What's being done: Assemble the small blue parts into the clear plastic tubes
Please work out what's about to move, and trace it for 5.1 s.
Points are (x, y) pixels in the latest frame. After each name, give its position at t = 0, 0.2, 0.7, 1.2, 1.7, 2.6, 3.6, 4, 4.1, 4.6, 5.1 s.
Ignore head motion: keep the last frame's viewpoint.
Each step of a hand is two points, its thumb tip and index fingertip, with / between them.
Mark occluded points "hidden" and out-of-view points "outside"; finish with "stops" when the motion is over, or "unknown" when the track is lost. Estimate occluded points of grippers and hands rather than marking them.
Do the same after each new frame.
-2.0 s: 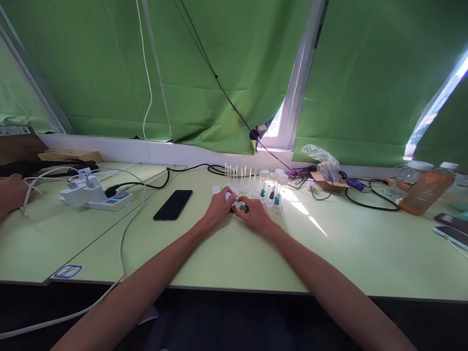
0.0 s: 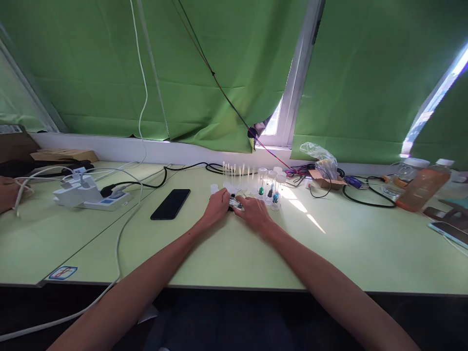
left hand: (228, 193)/(225, 201) (228, 193)/(225, 201) (239, 195)/(236, 196) (235, 189)/(234, 197) (232, 189)/(232, 196) (238, 189)/(237, 192) (261, 220)/(268, 214) (263, 220)/(271, 214) (263, 219)/(272, 214) (263, 215)/(266, 217) (262, 213)/(260, 219)
right hand: (235, 208)/(237, 204) (236, 207)/(237, 204) (236, 206)/(235, 201) (233, 206)/(235, 204) (233, 205)/(235, 204) (235, 205)/(235, 199) (267, 178)/(269, 170) (262, 183)/(263, 175) (261, 183)/(262, 176) stops

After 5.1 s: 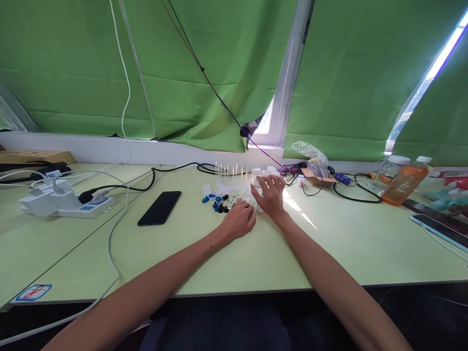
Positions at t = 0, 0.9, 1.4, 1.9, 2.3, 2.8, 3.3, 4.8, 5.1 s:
left hand: (256, 214)/(254, 220) (244, 206)/(250, 206) (211, 170)/(219, 163) (218, 170)/(216, 171) (210, 165)/(209, 165) (229, 191)/(229, 187) (209, 184)/(213, 188) (228, 206)/(229, 207) (229, 207)/(230, 209)
right hand: (254, 186)/(254, 179) (246, 192)/(240, 186) (232, 204)/(229, 202) (232, 205)/(228, 205) (234, 202)/(230, 204) (230, 205)/(232, 185) (230, 206)/(234, 184) (241, 193)/(246, 175) (241, 193)/(245, 176)

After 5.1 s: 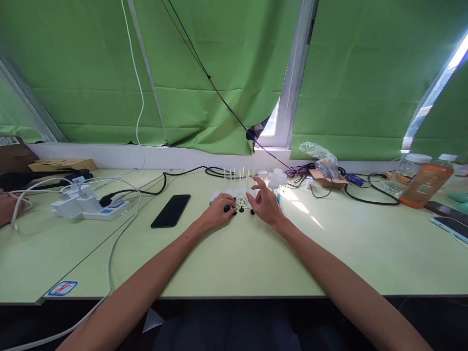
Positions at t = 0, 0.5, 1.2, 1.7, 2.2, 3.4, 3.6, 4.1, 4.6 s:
left hand: (237, 209)/(237, 212) (238, 209)/(239, 212) (246, 211)/(243, 192) (213, 188)/(206, 183) (214, 197)/(209, 192) (220, 205)/(221, 207) (220, 206)/(221, 210) (223, 202)/(222, 206) (241, 205)/(244, 207)
right hand: (249, 195)/(252, 179) (245, 200)/(248, 185) (243, 200)/(245, 189) (247, 197)/(246, 191) (245, 199)/(244, 201) (243, 200)/(243, 202) (243, 201)/(243, 203) (245, 203)/(243, 205) (241, 199)/(239, 205)

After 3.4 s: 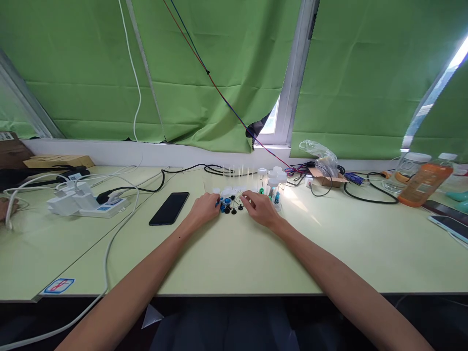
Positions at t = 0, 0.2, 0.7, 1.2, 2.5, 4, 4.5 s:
small blue part with thin stem: (218, 201) (219, 201) (221, 200) hidden hidden (232, 193) (231, 193)
left hand: (219, 203)/(220, 205) (218, 204)/(220, 208) (221, 200)/(221, 204) (240, 203)/(243, 205) (242, 207)/(243, 201) (234, 197)/(233, 190) (234, 197)/(233, 191)

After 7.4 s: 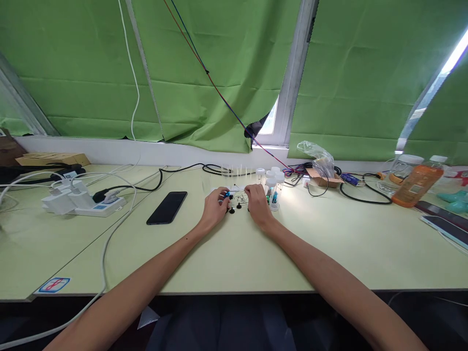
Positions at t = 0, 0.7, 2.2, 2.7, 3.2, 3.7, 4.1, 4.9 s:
small blue part with thin stem: (227, 194) (225, 193) (227, 201) (222, 199) stops
left hand: (228, 198)/(231, 192) (226, 196)/(230, 192) (235, 199)/(237, 200) (233, 195)/(233, 200) (228, 190)/(227, 194) stops
right hand: (249, 191)/(242, 194) (249, 192)/(242, 196) (247, 193)/(240, 196) (245, 193)/(243, 185) (229, 208)/(225, 206) (228, 209)/(231, 192) (228, 208)/(231, 193) (231, 211)/(231, 195)

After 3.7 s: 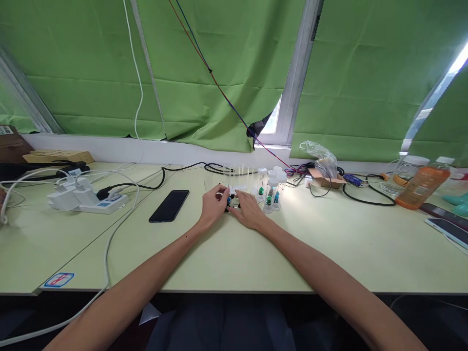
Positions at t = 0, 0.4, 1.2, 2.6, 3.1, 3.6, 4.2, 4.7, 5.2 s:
right hand: (229, 208)/(233, 191) (230, 207)/(232, 192) (233, 210)/(233, 194) (244, 210)/(234, 204) (243, 210)/(234, 207) (240, 207)/(233, 207) (241, 206)/(236, 209) stops

